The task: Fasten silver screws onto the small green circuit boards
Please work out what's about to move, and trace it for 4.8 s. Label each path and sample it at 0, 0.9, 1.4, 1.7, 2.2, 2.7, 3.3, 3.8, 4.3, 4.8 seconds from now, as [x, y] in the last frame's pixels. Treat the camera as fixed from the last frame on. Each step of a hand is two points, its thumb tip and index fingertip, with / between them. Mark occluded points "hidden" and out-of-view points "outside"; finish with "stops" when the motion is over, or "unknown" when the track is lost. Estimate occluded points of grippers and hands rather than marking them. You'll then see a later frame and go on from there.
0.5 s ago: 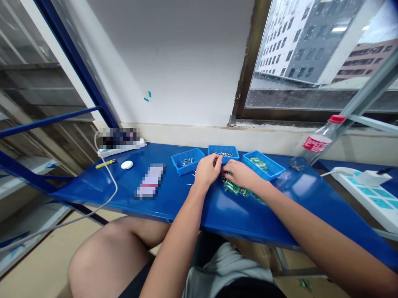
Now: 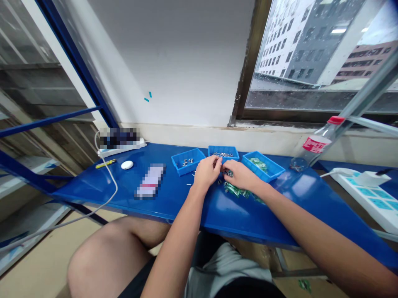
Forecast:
small silver screw: hidden [226, 164] [228, 161] [230, 162] [226, 166] [229, 162] [224, 158] [211, 154] hidden hidden
left hand: [222, 160]/[222, 164] [229, 166]/[228, 163] [226, 168]/[227, 156] [230, 165]/[230, 165] [227, 169]/[229, 167] [227, 166]/[228, 160] [225, 162]/[221, 154] [212, 157]/[214, 153] [203, 159]/[208, 157] [217, 164]/[223, 163]
right hand: [226, 175]/[223, 174] [231, 167]/[229, 164] [231, 169]/[228, 161] [232, 168]/[229, 165] [229, 167]/[229, 166] [231, 167]/[228, 161] [230, 166]/[228, 157] [230, 167]/[226, 162] [219, 182]/[214, 182] [223, 182]/[221, 185]

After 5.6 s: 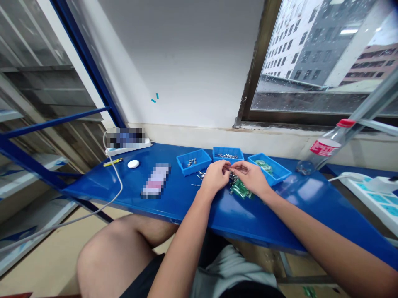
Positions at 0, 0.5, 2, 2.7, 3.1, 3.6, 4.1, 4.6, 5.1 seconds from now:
left hand: [225, 172]/[232, 166] [221, 169]/[229, 165] [232, 166]/[234, 159] [229, 173]/[233, 167] [231, 168]/[233, 166] [233, 170]/[234, 169] [230, 169]/[231, 163] [228, 165]/[228, 158] [204, 160]/[209, 158]
right hand: [232, 170]/[231, 169] [231, 179]/[226, 180] [236, 170]/[233, 167] [234, 171]/[232, 168] [236, 171]/[232, 168] [236, 169]/[233, 167] [234, 171]/[234, 165] [234, 167]/[234, 163] [220, 194]/[210, 188]

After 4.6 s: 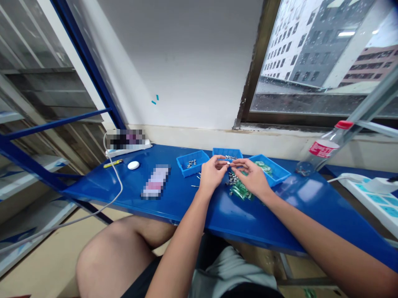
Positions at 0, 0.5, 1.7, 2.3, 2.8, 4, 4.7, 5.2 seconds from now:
small silver screw: hidden hidden hidden [230, 167] [229, 166] [233, 165] [234, 165] [235, 160]
left hand: [228, 166]/[227, 160] [204, 161]/[209, 159] [222, 167]/[227, 165] [229, 166]/[233, 164] [230, 172]/[230, 154] [233, 166]/[234, 166] [233, 165]/[235, 164] [233, 177]/[236, 170]
right hand: [233, 169]/[234, 164] [220, 195]/[210, 189] [225, 182]/[224, 186] [234, 170]/[232, 169] [232, 169]/[231, 167] [232, 170]/[230, 172] [232, 169]/[230, 170] [234, 158]/[234, 166]

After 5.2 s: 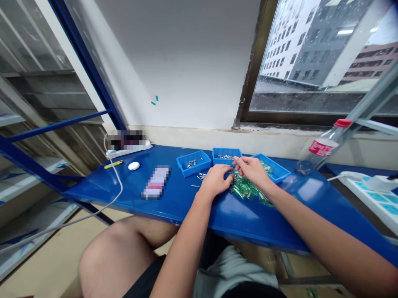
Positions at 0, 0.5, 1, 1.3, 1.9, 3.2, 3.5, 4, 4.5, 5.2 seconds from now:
small silver screw: [234, 160] [236, 162] [235, 164] [234, 165] [234, 162] [233, 167] [231, 167] [232, 165] [230, 163] [236, 154]
left hand: [233, 176]/[236, 170] [227, 177]/[232, 174] [224, 167]/[226, 161] [227, 167]/[227, 159] [230, 169]/[234, 161] [231, 170]/[235, 170] [229, 171]/[233, 168] [230, 170]/[232, 163] [229, 166]/[226, 158] [228, 171]/[232, 168]
right hand: [234, 157]/[234, 166] [237, 162]/[237, 170] [236, 164]/[235, 170] [234, 166]/[234, 166] [234, 168]/[234, 164] [234, 170]/[234, 168] [233, 169]/[233, 168] [233, 168]/[236, 165] [233, 167]/[235, 163] [237, 156]/[235, 154]

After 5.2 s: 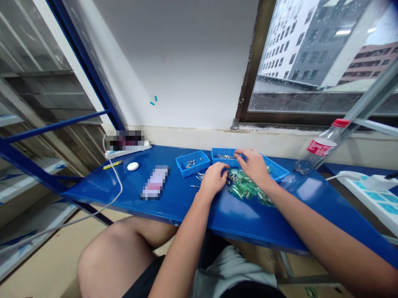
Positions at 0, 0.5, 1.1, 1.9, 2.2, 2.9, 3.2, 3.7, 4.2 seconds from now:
pile of small green circuit boards: [248, 186] [247, 185] [233, 186] [234, 186] [240, 184] stops
left hand: [227, 172]/[231, 168] [225, 170]/[230, 168] [225, 166]/[228, 166] [229, 167]/[231, 167] [237, 176]/[238, 166] [238, 177]/[240, 167] [234, 168]/[235, 166] [243, 176]/[241, 166] [235, 167]/[233, 161]
right hand: [235, 156]/[234, 155] [246, 191]/[240, 171] [226, 189]/[224, 175] [236, 176]/[232, 176] [241, 166]/[238, 166] [242, 165]/[240, 161] [239, 168]/[237, 165] [243, 165]/[240, 165] [244, 165]/[243, 160]

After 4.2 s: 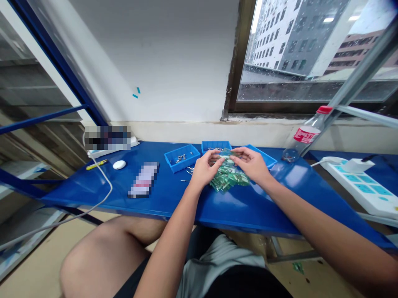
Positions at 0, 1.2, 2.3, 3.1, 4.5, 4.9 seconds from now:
left hand: [223, 160]/[222, 154] [225, 162]/[226, 157] [225, 162]/[225, 155] [226, 162]/[227, 160] [234, 177]/[235, 160] [228, 165]/[232, 163]
right hand: [232, 158]/[231, 153] [228, 165]/[228, 159] [229, 163]/[231, 159] [228, 164]/[229, 161] [234, 162]/[232, 156] [233, 163]/[232, 160]

